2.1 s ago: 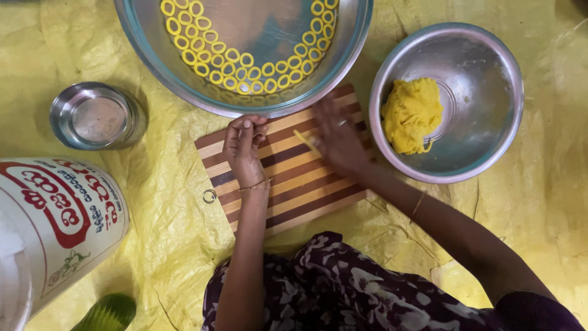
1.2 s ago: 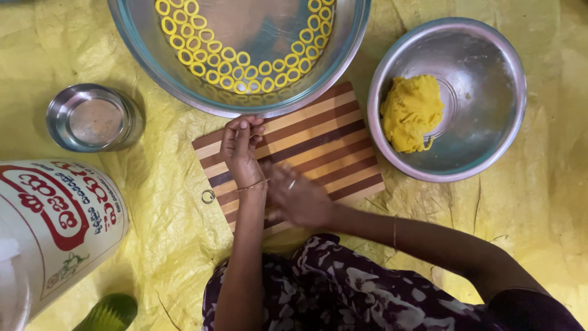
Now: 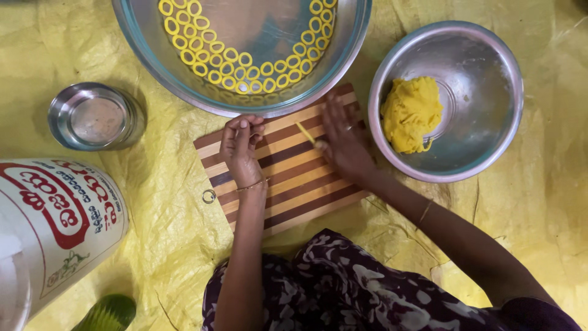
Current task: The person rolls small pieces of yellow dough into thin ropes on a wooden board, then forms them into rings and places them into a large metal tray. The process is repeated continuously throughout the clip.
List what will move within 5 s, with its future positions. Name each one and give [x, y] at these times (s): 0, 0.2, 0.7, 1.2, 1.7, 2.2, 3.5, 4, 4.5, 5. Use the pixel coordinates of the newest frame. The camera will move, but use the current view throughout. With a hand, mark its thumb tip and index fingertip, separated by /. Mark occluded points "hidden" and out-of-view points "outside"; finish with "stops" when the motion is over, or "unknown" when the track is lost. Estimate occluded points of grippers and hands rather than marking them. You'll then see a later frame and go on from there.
thin yellow dough rope: [313, 142] [314, 139] [317, 134] [301, 137] [277, 163] hidden hidden [296, 128] [318, 133] [319, 121]
left hand: [243, 121]/[247, 119] [243, 121]/[248, 119] [244, 121]/[249, 119] [241, 122]/[246, 120] [243, 122]/[249, 120] [245, 119]/[251, 118] [245, 120]/[251, 118] [246, 120]/[251, 118] [249, 116]/[253, 114] [276, 114]/[282, 111]
right hand: [315, 141]/[323, 103] [279, 206]/[275, 170] [317, 140]/[326, 99] [309, 160]/[302, 124] [273, 210]/[263, 176] [297, 169]/[294, 130] [290, 175]/[287, 136] [296, 163]/[299, 124] [327, 141]/[324, 109] [320, 133]/[329, 118]

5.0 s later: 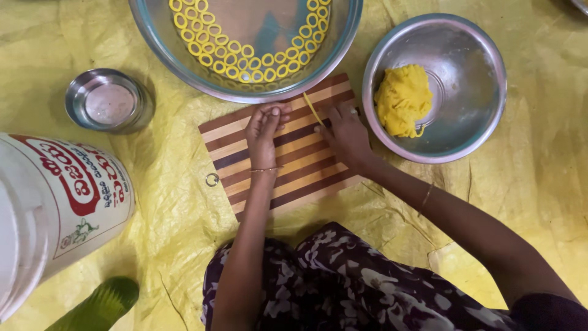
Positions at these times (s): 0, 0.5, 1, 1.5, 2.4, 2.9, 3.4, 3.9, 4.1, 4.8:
thin yellow dough rope: [317, 117] [312, 106] [332, 130] [341, 132] [316, 147] [302, 150] [307, 155] [294, 163] [294, 165] [299, 169]
left hand: [276, 108]/[282, 106] [288, 113]/[293, 109] [326, 132]/[331, 125] [330, 142]/[332, 134] [299, 151]/[302, 145] [292, 143]/[294, 136] [281, 128]/[281, 120] [266, 125]/[266, 116] stops
right hand: [318, 129]/[327, 114] [315, 107]/[315, 92] [341, 125]/[341, 112] [356, 128]/[356, 120] [335, 153]/[336, 142] [305, 123]/[306, 111] [299, 95]/[310, 76] [284, 150]/[299, 111] [283, 151]/[296, 111] [285, 139]/[298, 100]

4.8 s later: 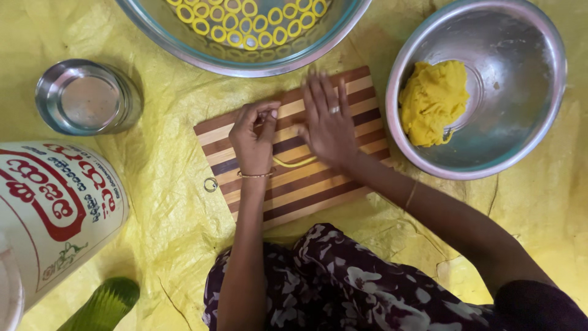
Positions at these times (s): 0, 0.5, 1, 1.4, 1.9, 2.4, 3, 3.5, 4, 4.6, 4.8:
thin yellow dough rope: [306, 162] [319, 148] [333, 132] [336, 126] hidden hidden [318, 139] [311, 141] hidden hidden hidden
small yellow dough ring: hidden hidden hidden hidden [341, 131] [343, 132] [342, 133] [329, 126] [336, 131] [337, 133] [341, 133]
left hand: [276, 110]/[275, 101] [306, 118]/[307, 111] [329, 131]/[331, 129] [332, 131]/[331, 127] [336, 135]/[339, 128] [337, 135]/[339, 129] [336, 139]/[336, 130] [319, 122]/[324, 119] [328, 131]/[329, 125] [327, 133]/[327, 129] [326, 134]/[328, 131]
right hand: [292, 127]/[308, 83] [350, 148]/[350, 136] [353, 129]/[355, 119] [365, 124]/[368, 112] [353, 135]/[350, 129] [349, 136]/[349, 128] [346, 137]/[352, 128] [355, 139]/[353, 129] [336, 139]/[340, 121] [337, 138]/[341, 124] [343, 140]/[341, 125]

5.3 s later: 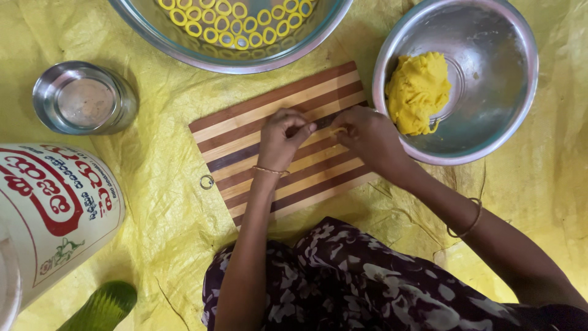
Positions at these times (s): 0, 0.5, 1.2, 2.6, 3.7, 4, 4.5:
small yellow dough ring: [339, 132] [335, 127] [331, 133] [332, 138] [330, 137] [309, 117] [292, 117]
left hand: [312, 127]/[310, 125] [327, 131]/[326, 116] [322, 136]/[325, 115] [324, 136]/[325, 115] [326, 135]/[328, 128] [306, 121]/[305, 112] [288, 113]/[289, 103]
right hand: [337, 139]/[337, 125] [339, 131]/[338, 118] [340, 131]/[339, 124] [332, 139]/[335, 127] [341, 129]/[344, 109] [343, 130]/[345, 110] [329, 150]/[330, 137]

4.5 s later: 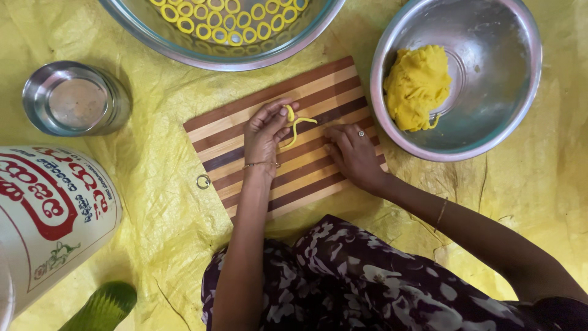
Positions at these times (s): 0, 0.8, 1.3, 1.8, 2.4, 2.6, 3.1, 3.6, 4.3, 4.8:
small yellow dough ring: [289, 113] [293, 113] [295, 114] [296, 114] [297, 109] [297, 108] [296, 109] [294, 111] [292, 110] [302, 115]
left hand: [286, 110]/[287, 99] [287, 110]/[290, 100] [285, 107]/[292, 101] [290, 111]/[290, 101] [294, 118]/[287, 95] [294, 118]/[288, 95] [292, 114]/[288, 97] [290, 112]/[287, 98] [287, 111]/[286, 100] [299, 117]/[297, 104]
right hand: [328, 146]/[328, 133] [327, 146]/[325, 130] [328, 147]/[325, 131] [327, 147]/[324, 133] [328, 147]/[324, 132] [328, 148]/[324, 133] [329, 147]/[324, 132] [329, 147]/[324, 132] [328, 147]/[324, 133] [315, 137]/[319, 112]

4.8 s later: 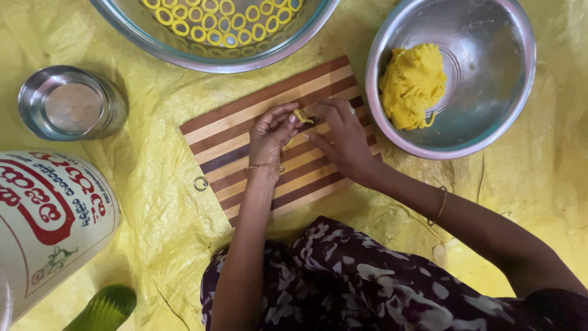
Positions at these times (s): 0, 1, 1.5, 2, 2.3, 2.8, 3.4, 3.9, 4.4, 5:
small yellow dough ring: [300, 116] [310, 121] [313, 123] [314, 124] [312, 125] [312, 123] [309, 122] [308, 122] [308, 119] [264, 9]
left hand: [296, 118]/[294, 105] [306, 122]/[304, 109] [306, 123]/[305, 116] [307, 126]/[307, 121] [303, 122]/[307, 118] [307, 126]/[308, 121] [302, 120]/[306, 119] [303, 125]/[304, 117] [301, 122]/[302, 114] [276, 110]/[277, 104]
right hand: [312, 138]/[316, 112] [316, 120]/[315, 108] [319, 123]/[321, 114] [322, 126]/[318, 118] [321, 122]/[321, 113] [324, 121]/[319, 107] [315, 124]/[315, 103] [316, 125]/[317, 105] [317, 122]/[315, 105] [274, 4]/outside

